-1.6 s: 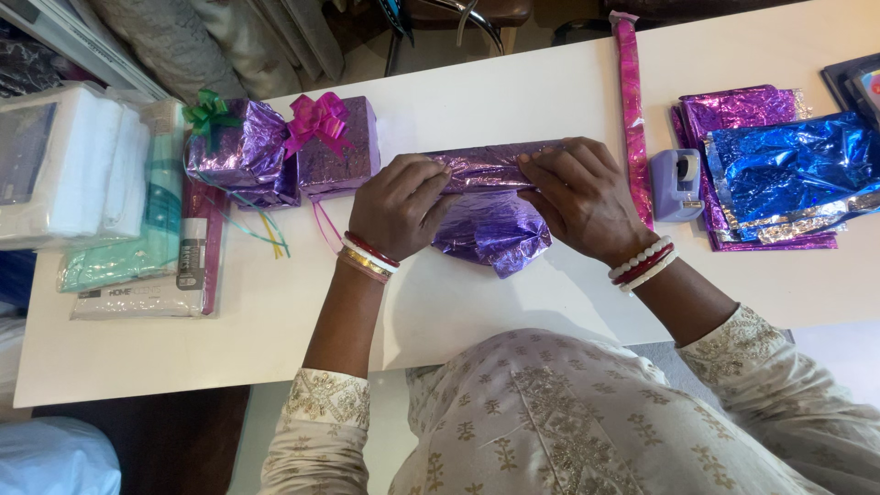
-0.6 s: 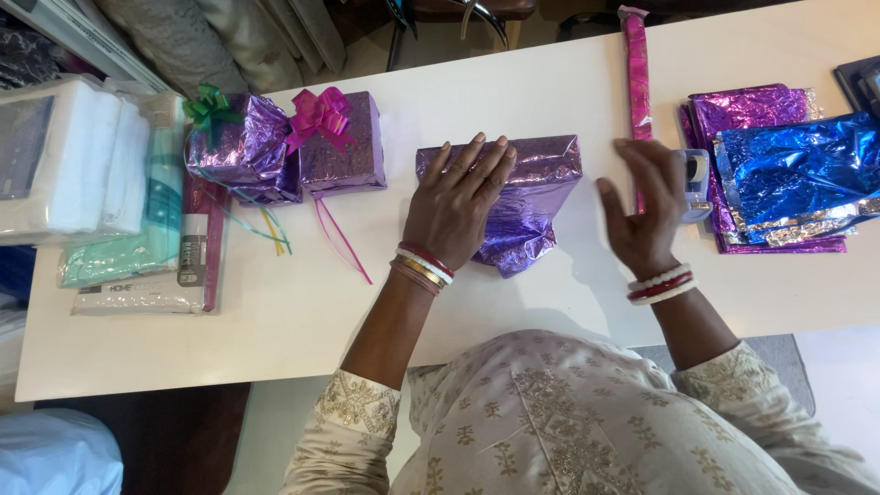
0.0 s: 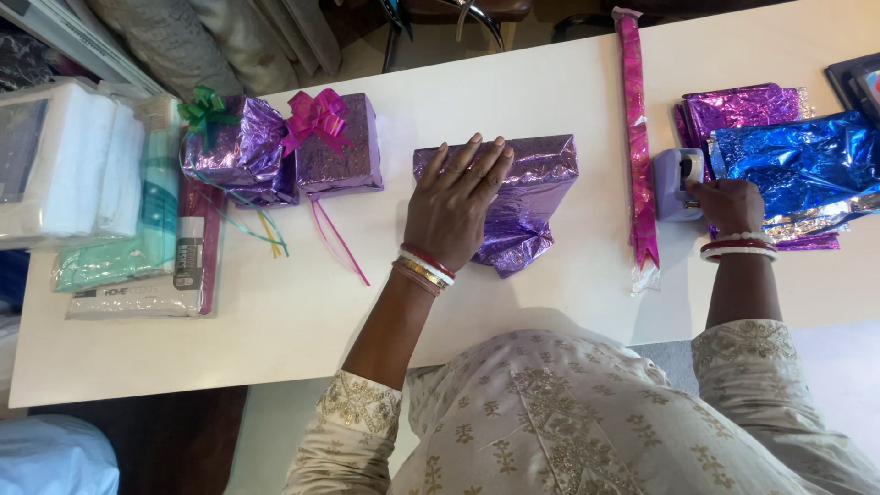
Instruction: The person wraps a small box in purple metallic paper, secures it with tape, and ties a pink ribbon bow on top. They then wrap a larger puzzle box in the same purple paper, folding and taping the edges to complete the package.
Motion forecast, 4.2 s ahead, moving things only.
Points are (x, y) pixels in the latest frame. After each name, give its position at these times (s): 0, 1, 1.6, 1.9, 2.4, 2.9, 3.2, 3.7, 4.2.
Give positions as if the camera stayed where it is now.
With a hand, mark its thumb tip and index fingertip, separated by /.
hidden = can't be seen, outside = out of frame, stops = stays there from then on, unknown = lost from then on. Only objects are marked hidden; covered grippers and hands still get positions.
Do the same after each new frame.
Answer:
piece of clear tape: hidden (692, 203) (687, 219) (687, 220) (681, 206) (544, 141) (542, 139) (542, 147) (540, 149)
right hand: (687, 184)/(700, 196) (699, 199)/(717, 185) (688, 221)/(708, 216) (683, 221)/(705, 217) (668, 217)/(688, 202) (550, 154)/(533, 138) (545, 152)/(536, 133) (545, 154)/(539, 136) (539, 158)/(542, 147)

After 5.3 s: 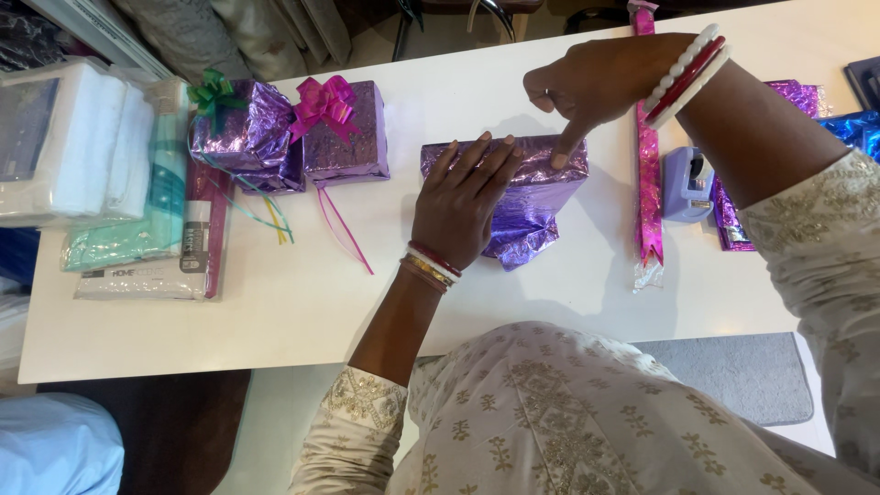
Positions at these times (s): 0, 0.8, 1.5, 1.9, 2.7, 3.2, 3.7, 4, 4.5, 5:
piece of clear tape: hidden hidden (697, 213) (696, 222) (674, 225) (504, 161) (499, 164) (499, 161) stops
left hand: (491, 188)/(518, 150) (500, 189)/(497, 155) (504, 186)/(501, 152) (505, 186)/(502, 152) (507, 187)/(498, 139) (509, 187)/(491, 137) (498, 168)/(481, 141) (496, 169)/(485, 146) (497, 168)/(489, 151) (499, 169)/(491, 155)
right hand: (563, 161)/(568, 109) (711, 176)/(721, 185) (716, 211)/(710, 213) (698, 224)/(692, 228) (678, 224)/(672, 225) (532, 158)/(510, 162) (519, 165)/(498, 162) (520, 169)/(499, 159) (520, 175)/(500, 155) (534, 164)/(507, 154)

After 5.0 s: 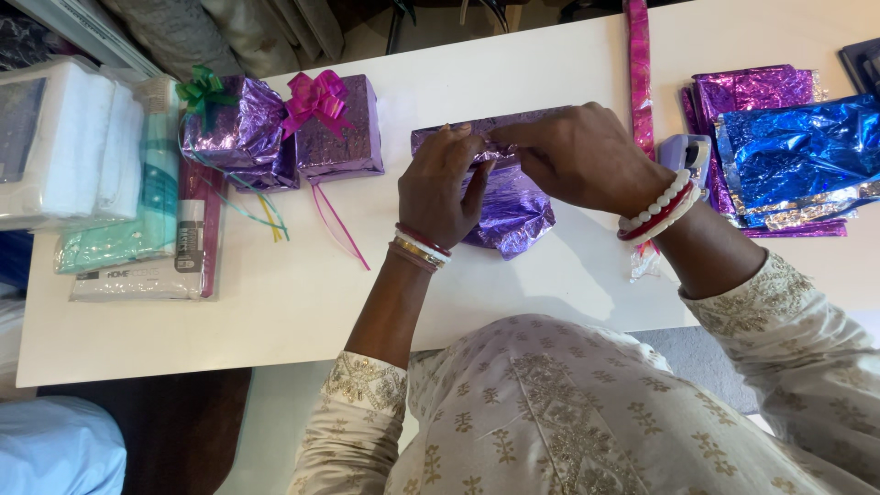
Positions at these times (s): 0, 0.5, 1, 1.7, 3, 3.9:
piece of clear tape: hidden hidden hidden hidden (695, 202) (570, 183)
left hand: (489, 157)/(481, 143) (490, 158)/(483, 142) (490, 168)/(480, 136) (467, 161)/(451, 135) (464, 159)/(448, 134) (436, 153)/(423, 117)
right hand: (525, 151)/(497, 141) (535, 126)/(502, 104) (530, 155)/(495, 125) (705, 139)/(696, 123) (698, 204)/(692, 208) (584, 193)/(580, 182)

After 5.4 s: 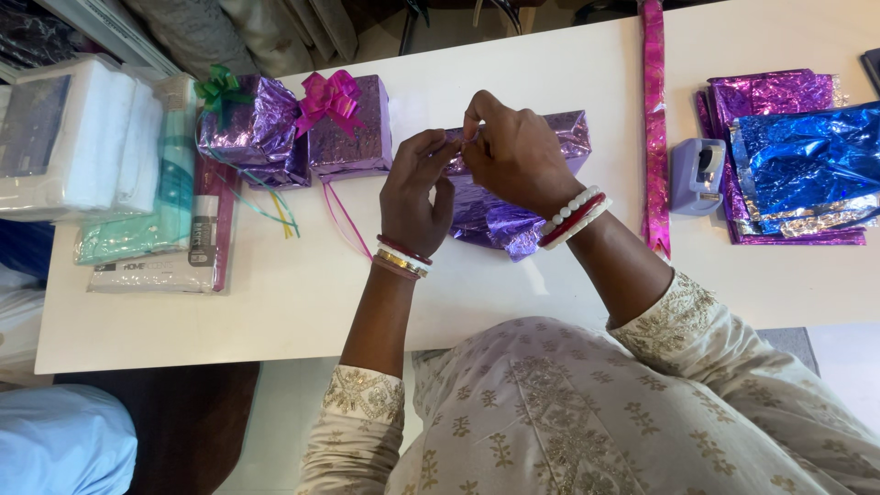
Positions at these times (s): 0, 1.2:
right hand: (471, 140)/(474, 134) (500, 195)/(480, 183)

